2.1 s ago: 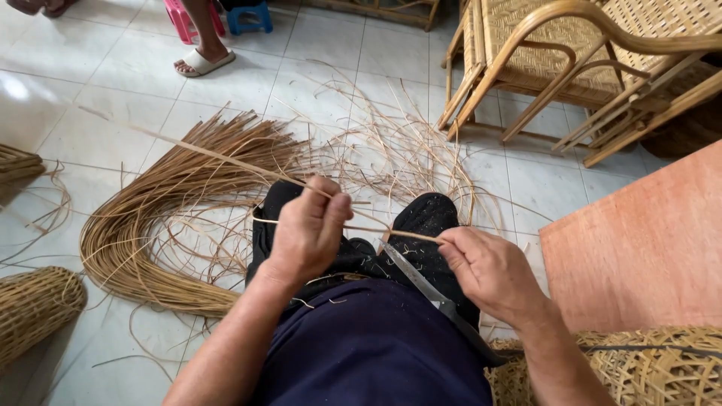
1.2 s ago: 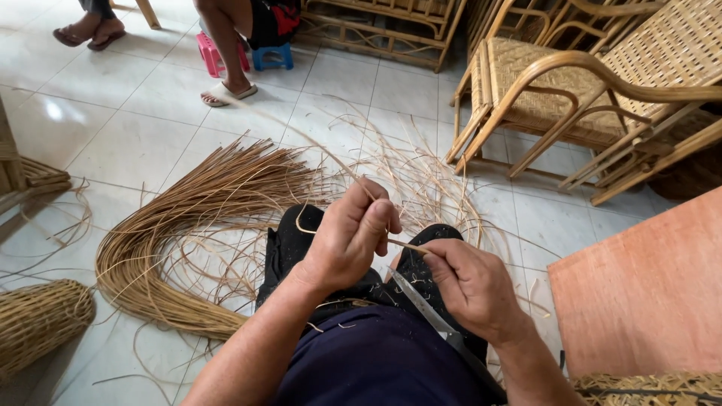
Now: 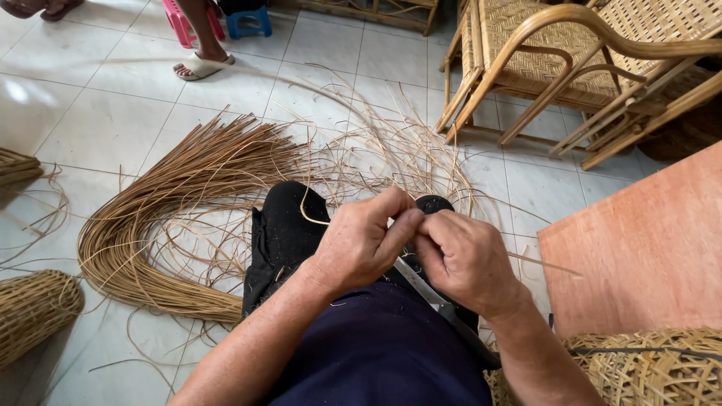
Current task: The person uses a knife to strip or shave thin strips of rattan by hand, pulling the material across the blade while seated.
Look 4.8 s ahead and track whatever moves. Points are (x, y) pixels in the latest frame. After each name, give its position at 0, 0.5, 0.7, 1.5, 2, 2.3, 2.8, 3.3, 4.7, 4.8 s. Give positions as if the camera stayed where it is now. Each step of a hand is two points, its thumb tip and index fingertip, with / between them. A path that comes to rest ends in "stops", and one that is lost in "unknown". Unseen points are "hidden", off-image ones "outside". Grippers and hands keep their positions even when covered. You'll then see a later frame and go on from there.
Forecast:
thin rattan strip: (408, 201) (362, 215) (369, 215) (403, 232) (406, 229) (413, 226) (423, 221) (417, 232) (368, 238) (381, 244)
knife with dark handle: (438, 302) (438, 302) (438, 302) (438, 302) (431, 304) (483, 269) (437, 214) (435, 216) (431, 306) (431, 306)
left hand: (416, 210)/(410, 224) (320, 173)/(326, 186) (354, 180)/(346, 187) (397, 239)/(394, 242) (399, 233)/(400, 236) (410, 232)/(411, 231) (417, 225)/(418, 227) (411, 239)/(412, 239) (347, 244)/(363, 242) (364, 251)/(376, 248)
right hand: (413, 231)/(422, 241) (464, 232)/(459, 231) (443, 241)/(432, 242) (440, 227)/(435, 195) (469, 350)/(464, 322) (494, 296)/(487, 287) (458, 240)/(451, 225) (455, 241)/(449, 224) (476, 302)/(469, 288) (466, 286)/(460, 266)

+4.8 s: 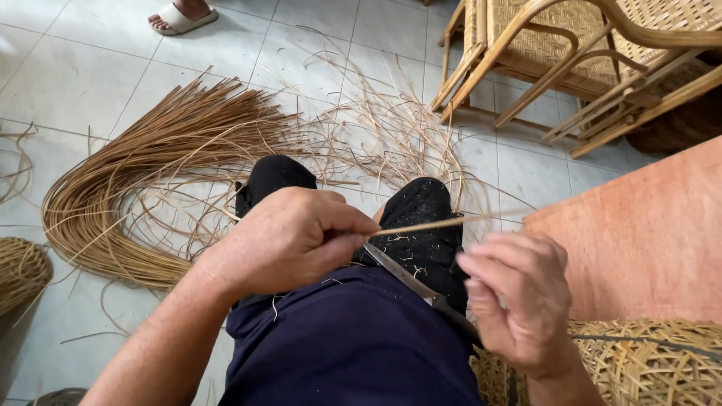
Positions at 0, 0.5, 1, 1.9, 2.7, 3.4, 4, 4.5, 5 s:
thin rattan strip: (384, 232) (397, 249) (390, 223) (405, 221) (410, 210) (406, 219) (397, 206) (386, 204) (401, 231)
left hand: (365, 239)/(378, 236) (376, 252)/(390, 246) (349, 222)/(354, 220) (387, 220)/(396, 215) (396, 221)/(408, 221) (401, 226)/(401, 219) (385, 211)/(384, 206) (371, 205)/(362, 201) (387, 231)/(388, 232)
right hand: (471, 279)/(466, 259) (445, 262)/(419, 264) (464, 241)/(446, 245) (444, 235)/(420, 239) (451, 201)/(439, 204) (429, 228)/(411, 233) (413, 232)/(399, 227) (417, 205)/(392, 204) (412, 238)/(409, 226)

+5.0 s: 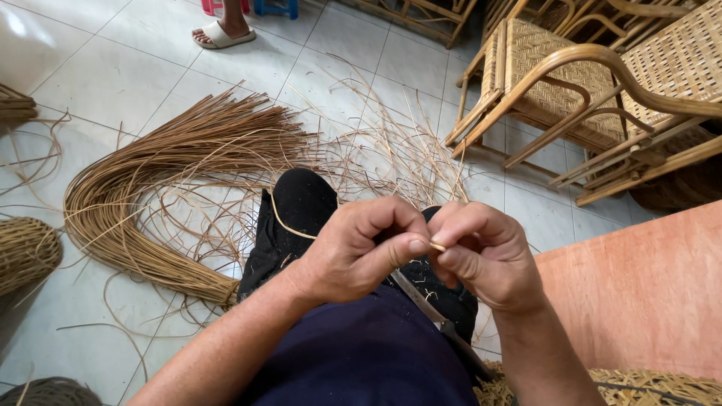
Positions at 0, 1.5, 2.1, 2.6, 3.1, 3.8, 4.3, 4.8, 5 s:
thin rattan strip: (434, 246) (381, 264) (392, 270) (406, 269) (409, 278) (410, 264) (407, 262) (398, 299) (379, 288)
left hand: (425, 244)/(424, 245) (380, 267)/(368, 274) (392, 276)/(390, 264) (397, 280)/(404, 275) (402, 284)/(406, 283) (403, 278)/(410, 271) (404, 283)/(412, 279) (393, 308)/(370, 310) (359, 296)/(340, 301)
right hand: (442, 254)/(441, 243) (385, 271)/(380, 277) (403, 271)/(396, 277) (420, 261)/(422, 253) (416, 277)/(410, 279) (415, 271)/(410, 269) (432, 273)/(434, 285) (432, 302)/(424, 315) (474, 278)/(469, 293)

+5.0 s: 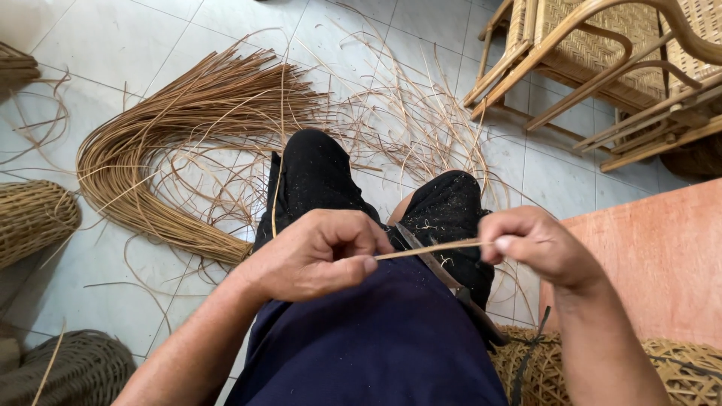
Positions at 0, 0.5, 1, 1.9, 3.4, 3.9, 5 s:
thin rattan strip: (395, 255) (418, 243) (410, 240) (281, 196) (393, 244) (395, 251) (388, 238)
left hand: (374, 263)/(353, 268) (400, 251)/(388, 259) (392, 251)/(383, 255) (240, 202)/(237, 211) (389, 241)/(381, 249) (385, 248)/(391, 254) (386, 260)/(398, 258)
right hand: (497, 246)/(490, 262) (494, 259)/(482, 206) (444, 229)/(454, 241) (523, 236)/(534, 211) (402, 246)/(390, 251) (407, 253)/(397, 259) (408, 263)/(401, 263)

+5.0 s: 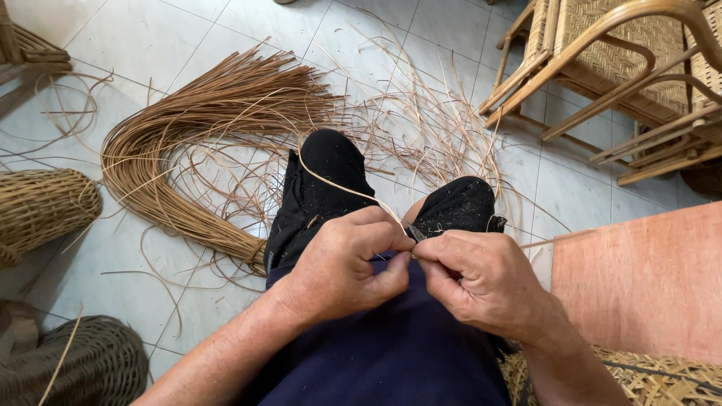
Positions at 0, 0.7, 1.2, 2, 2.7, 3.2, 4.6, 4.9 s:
thin rattan strip: (404, 235) (419, 254) (435, 229) (410, 217) (377, 178) (457, 202) (465, 240) (423, 215)
left hand: (402, 256)/(413, 255) (420, 257)/(416, 258) (422, 219)/(425, 229) (362, 169)/(372, 173) (526, 203)/(519, 197) (460, 155)/(467, 175) (461, 243)/(461, 238) (402, 215)/(395, 216)
right hand: (423, 260)/(416, 260) (431, 260)/(420, 261) (456, 240)/(444, 233) (500, 238)/(490, 234) (505, 209)/(500, 225) (481, 210)/(467, 217) (483, 242)/(464, 250) (544, 234)/(527, 233)

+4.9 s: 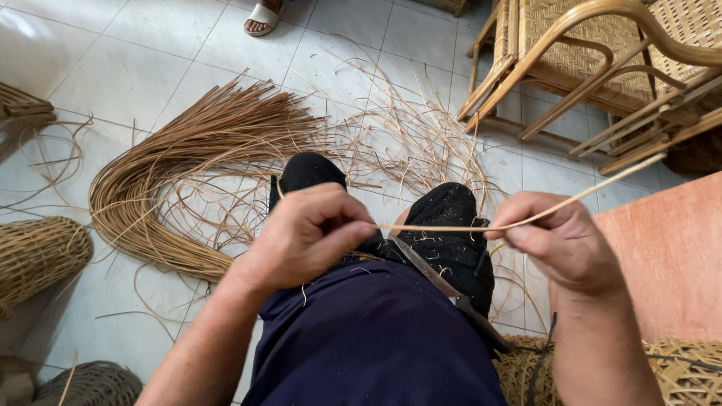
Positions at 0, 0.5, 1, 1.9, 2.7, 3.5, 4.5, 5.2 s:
thin rattan strip: (395, 227) (368, 153) (415, 230) (344, 220) (412, 197) (429, 205) (445, 217) (444, 238)
knife with dark handle: (452, 293) (452, 293) (452, 293) (452, 293) (452, 293) (458, 287) (444, 225) (428, 239)
left hand: (373, 228)/(367, 230) (236, 143)/(206, 134) (396, 251)/(396, 191) (478, 242)/(474, 226) (394, 202)/(401, 205) (423, 214)/(426, 211) (429, 229)/(439, 222) (431, 251)/(444, 253)
right hand: (511, 232)/(495, 233) (673, 207)/(662, 186) (476, 237)/(459, 242) (477, 255)/(432, 227) (472, 258)/(473, 247) (476, 319)/(464, 292) (458, 275)/(442, 253) (438, 285)/(453, 229)

